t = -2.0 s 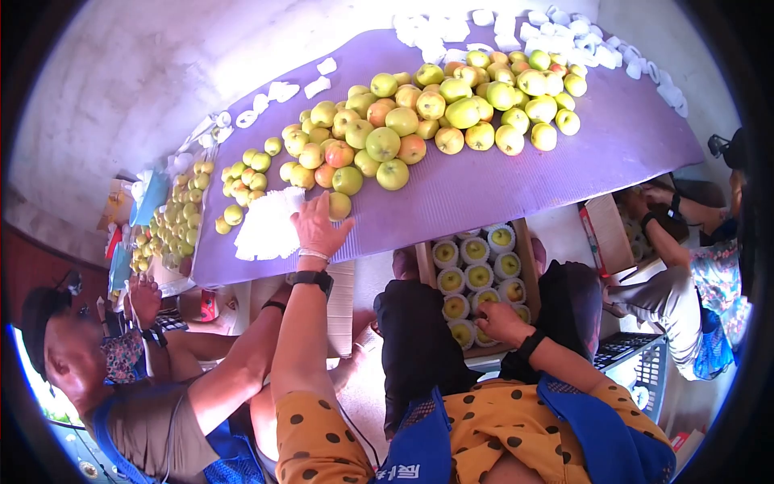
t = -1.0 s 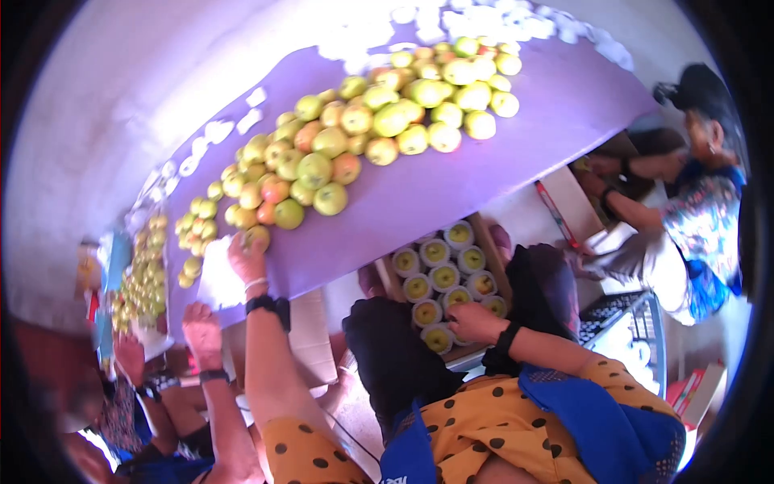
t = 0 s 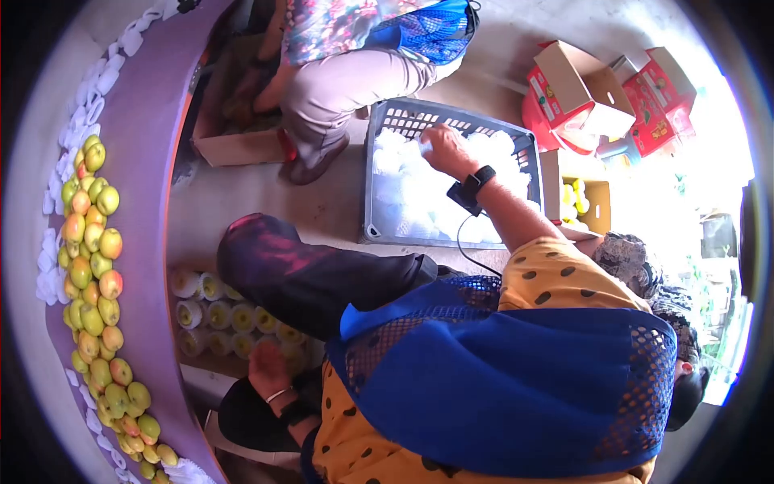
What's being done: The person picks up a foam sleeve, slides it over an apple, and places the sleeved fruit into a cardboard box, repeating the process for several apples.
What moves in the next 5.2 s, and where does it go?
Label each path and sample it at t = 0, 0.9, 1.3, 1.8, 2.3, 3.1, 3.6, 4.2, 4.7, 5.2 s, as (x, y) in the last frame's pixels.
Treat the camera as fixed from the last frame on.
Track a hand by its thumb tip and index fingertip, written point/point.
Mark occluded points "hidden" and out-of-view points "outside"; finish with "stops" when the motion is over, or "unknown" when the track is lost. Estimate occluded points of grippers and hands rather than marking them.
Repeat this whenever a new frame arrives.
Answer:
white foam net sleeve: hidden hidden (418, 197) (343, 214) (254, 375) (252, 365) (250, 370) (245, 363) (246, 344) (256, 356)
left hand: (248, 356)/(257, 346) (255, 349)/(261, 339) (258, 344)/(264, 337) (251, 366)/(255, 353) (255, 389)/(248, 378) (253, 374)/(244, 365) (245, 381)/(236, 368) (240, 383)/(234, 368) (248, 381)/(237, 379) (246, 382)/(245, 372)
right hand: (425, 152)/(422, 139) (467, 215)/(466, 210) (414, 201)/(413, 195) (345, 208)/(330, 208) (253, 372)/(253, 369) (248, 360)/(240, 350) (247, 361)/(242, 363) (228, 344)/(226, 354) (233, 327)/(230, 332) (240, 329)/(242, 335)

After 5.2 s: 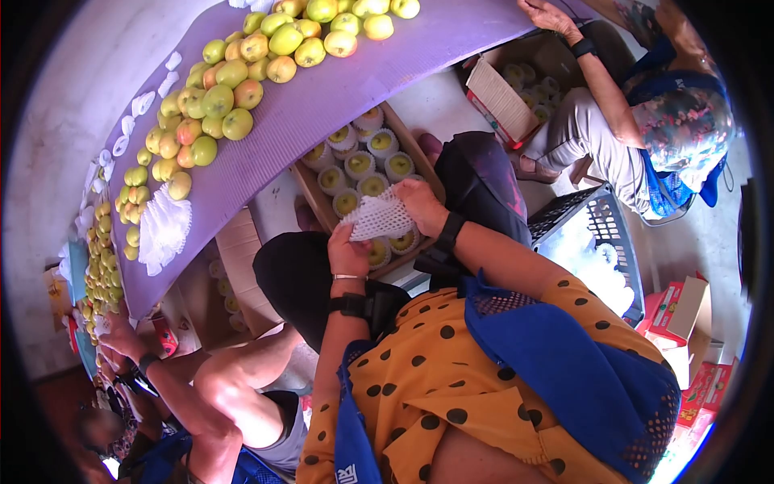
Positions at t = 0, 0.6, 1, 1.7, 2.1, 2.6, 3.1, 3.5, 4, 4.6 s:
white foam net sleeve: (379, 217) (365, 211) (365, 229) (367, 240) (369, 234) (372, 227) (374, 222) (373, 224) (367, 224) (351, 212)
left hand: (345, 222)/(353, 215) (358, 218)/(362, 212) (362, 219)/(361, 208) (349, 222)/(356, 228) (367, 231)/(374, 254) (365, 237)/(369, 254) (305, 230)/(323, 224) (353, 229)/(355, 225) (349, 228)/(350, 227) (330, 219)/(334, 220)
right hand: (394, 188)/(388, 193) (375, 220)/(381, 186) (382, 253)/(374, 228) (372, 261)/(374, 247) (375, 255)/(378, 247) (370, 262)/(372, 254) (372, 236)/(377, 229) (380, 235)/(386, 227) (379, 241)/(386, 225) (215, 124)/(231, 86)

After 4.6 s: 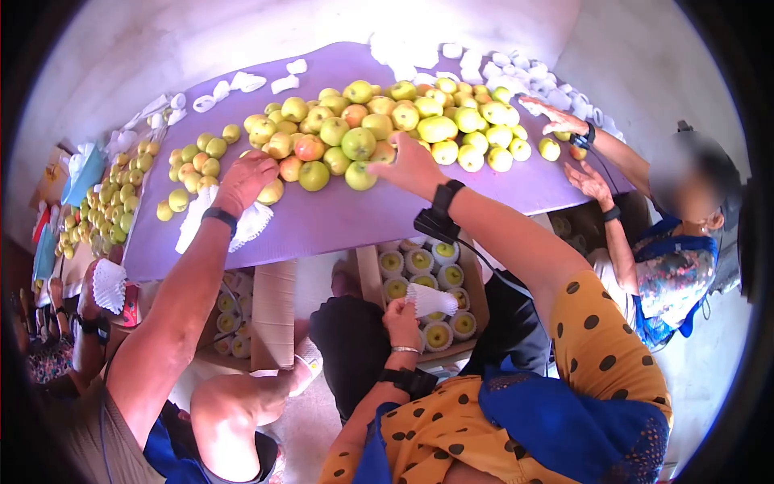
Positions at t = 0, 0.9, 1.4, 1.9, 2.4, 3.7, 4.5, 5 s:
large green apple: (358, 143) (434, 230) (448, 307) (446, 300) (439, 306) (430, 304) stops
left hand: (409, 299)/(412, 300) (408, 298)/(406, 299) (414, 301)/(410, 303) (420, 299)/(418, 299) (417, 302)/(414, 301) (430, 304)/(418, 294) (429, 297)/(426, 290) (424, 297)/(426, 289)
right hand: (375, 169)/(397, 146) (447, 247)/(427, 218) (469, 302)/(444, 295) (457, 300)/(445, 294) (445, 314)/(445, 302) (457, 295)/(454, 293) (455, 281)/(457, 279) (454, 290)/(455, 288)

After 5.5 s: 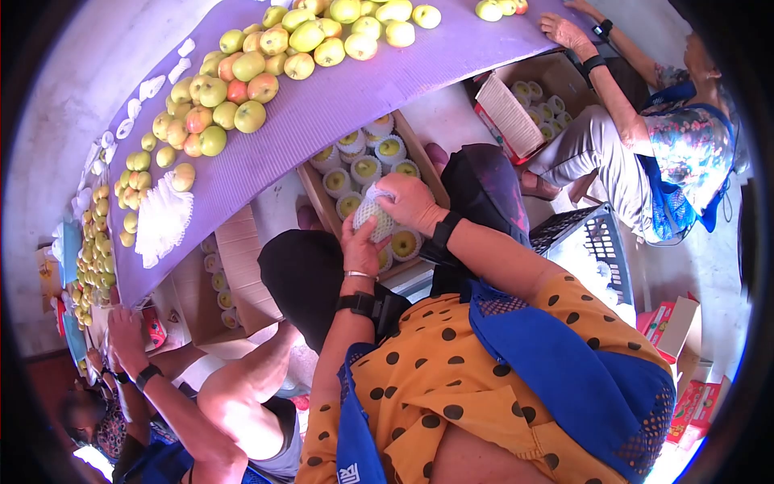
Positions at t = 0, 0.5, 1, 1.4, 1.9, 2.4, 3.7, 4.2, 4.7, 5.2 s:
large green apple: (374, 219) (368, 212) (353, 212) (373, 218) (370, 217) (359, 216) (370, 217) (360, 227) (375, 218) (377, 212)
white foam net sleeve: (373, 217) (367, 209) (353, 215) (371, 220) (370, 221) (359, 220) (370, 220) (361, 229) (375, 223) (378, 217)
left hand: (371, 218)/(362, 209) (358, 218)/(363, 200) (331, 221)/(345, 201) (354, 223)/(358, 202) (348, 224)/(350, 202) (338, 225)/(349, 203) (346, 219)/(358, 201) (334, 219)/(352, 205) (336, 216)/(370, 210) (338, 220)/(358, 221)
right hand: (379, 200)/(378, 192) (368, 220)/(368, 213) (379, 226)/(377, 217) (383, 199)/(382, 196) (384, 198)/(383, 200) (382, 196)/(378, 199) (382, 187)/(380, 197) (380, 195)/(381, 192) (374, 217)/(367, 215) (382, 202)/(371, 198)

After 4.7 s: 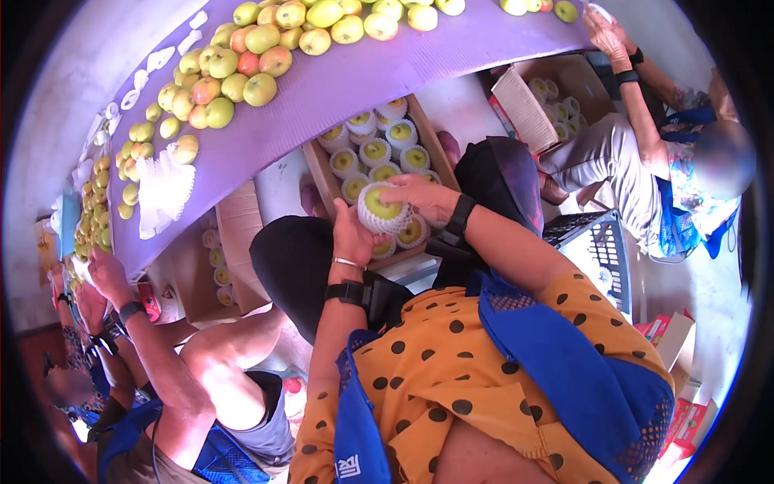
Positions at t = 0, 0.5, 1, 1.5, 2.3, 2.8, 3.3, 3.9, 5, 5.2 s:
large green apple: (383, 204) (385, 199) (363, 184) (338, 158) (337, 160) (344, 158) stops
white foam net sleeve: (383, 209) (386, 205) (364, 187) (339, 162) (338, 163) (344, 161) stops
left hand: (343, 199)/(379, 196) (345, 203)/(365, 206) (292, 220)/(314, 211) (305, 209)/(325, 201) (320, 199)/(337, 195) (326, 197)/(344, 193) (330, 196)/(347, 193) (336, 194)/(354, 193) stops
right hand: (383, 204)/(375, 200) (393, 190)/(381, 184) (366, 175)/(366, 174) (338, 152)/(341, 149) (337, 152)/(346, 145) (350, 147)/(359, 146) (348, 159)/(354, 145) stops

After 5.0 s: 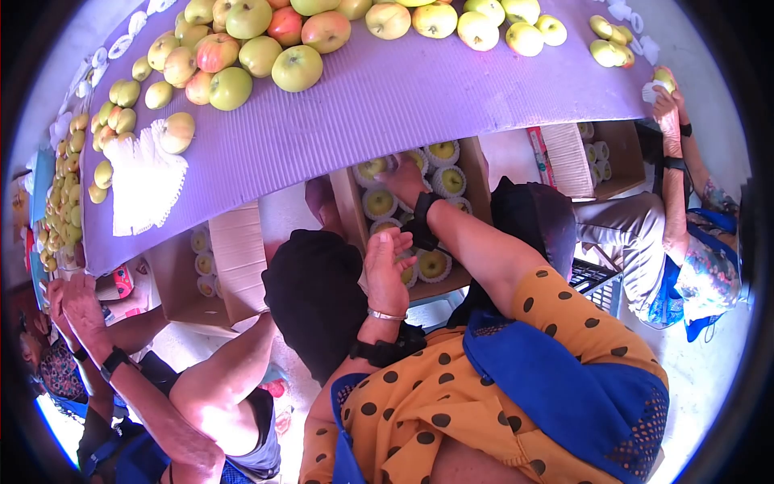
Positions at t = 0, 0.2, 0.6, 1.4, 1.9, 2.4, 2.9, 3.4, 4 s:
white foam net sleeve: hidden hidden hidden hidden (564, 333) (584, 303) (425, 266) (423, 257) (432, 260)
left hand: (381, 234)/(398, 231) (381, 235)/(398, 232) (388, 231)/(405, 229) (404, 233)/(410, 236) (317, 161)/(335, 165) (447, 279)/(455, 272) (411, 262)/(411, 253) (411, 254)/(405, 242) (418, 260)/(414, 252)
right hand: (379, 175)/(389, 150) (381, 172)/(393, 151) (414, 174)/(418, 163) (586, 336)/(580, 343) (557, 333)/(559, 337) (596, 308)/(592, 298) (428, 261)/(415, 255) (424, 256)/(416, 249) (434, 252)/(430, 247)

